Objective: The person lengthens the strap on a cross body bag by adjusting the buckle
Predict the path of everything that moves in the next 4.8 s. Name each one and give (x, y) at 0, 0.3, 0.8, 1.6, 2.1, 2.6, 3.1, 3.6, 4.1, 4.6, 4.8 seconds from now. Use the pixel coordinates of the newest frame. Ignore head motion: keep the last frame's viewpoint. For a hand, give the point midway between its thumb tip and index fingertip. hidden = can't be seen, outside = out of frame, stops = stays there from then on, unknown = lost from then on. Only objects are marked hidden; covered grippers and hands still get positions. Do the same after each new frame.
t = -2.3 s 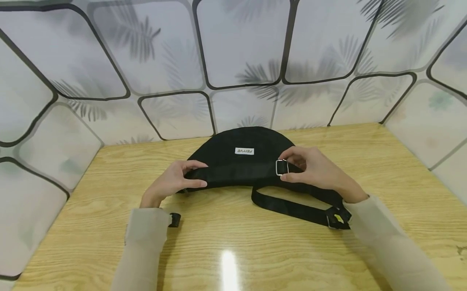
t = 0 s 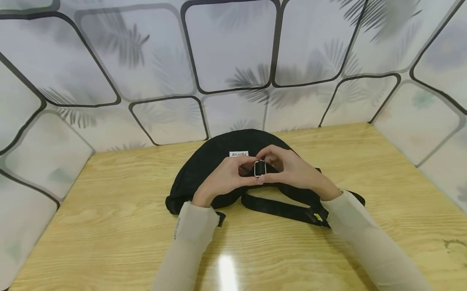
right hand: (257, 168) (259, 167) (264, 174) (264, 173) (263, 172) (266, 175) (262, 172) (261, 170) (268, 175) (268, 171) (265, 169)

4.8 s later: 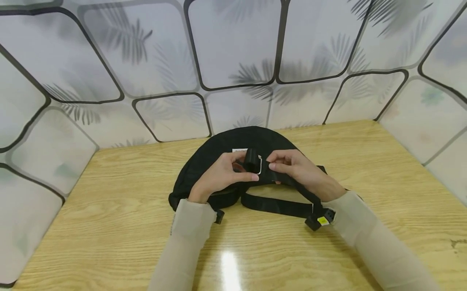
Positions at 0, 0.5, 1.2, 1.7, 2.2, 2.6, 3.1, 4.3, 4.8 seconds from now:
left hand: (259, 168) (260, 169) (263, 172) (264, 172) (260, 168) (259, 171) (259, 173) (251, 175) (248, 176)
right hand: (268, 167) (263, 163) (264, 160) (259, 164) (254, 166) (257, 168) (259, 168) (281, 164) (289, 162)

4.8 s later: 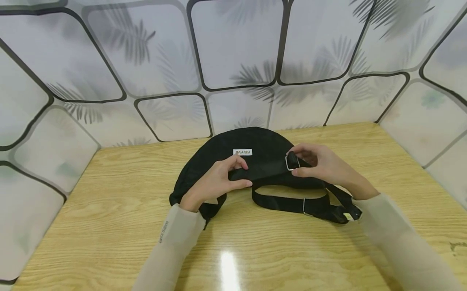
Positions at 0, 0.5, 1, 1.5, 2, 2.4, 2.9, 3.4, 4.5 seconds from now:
left hand: (249, 177) (248, 179) (256, 186) (261, 194) (268, 191) (274, 190) (275, 197) (261, 200) (228, 218)
right hand: (289, 163) (299, 167) (303, 185) (301, 197) (332, 190) (345, 204) (339, 214) (352, 199) (354, 188)

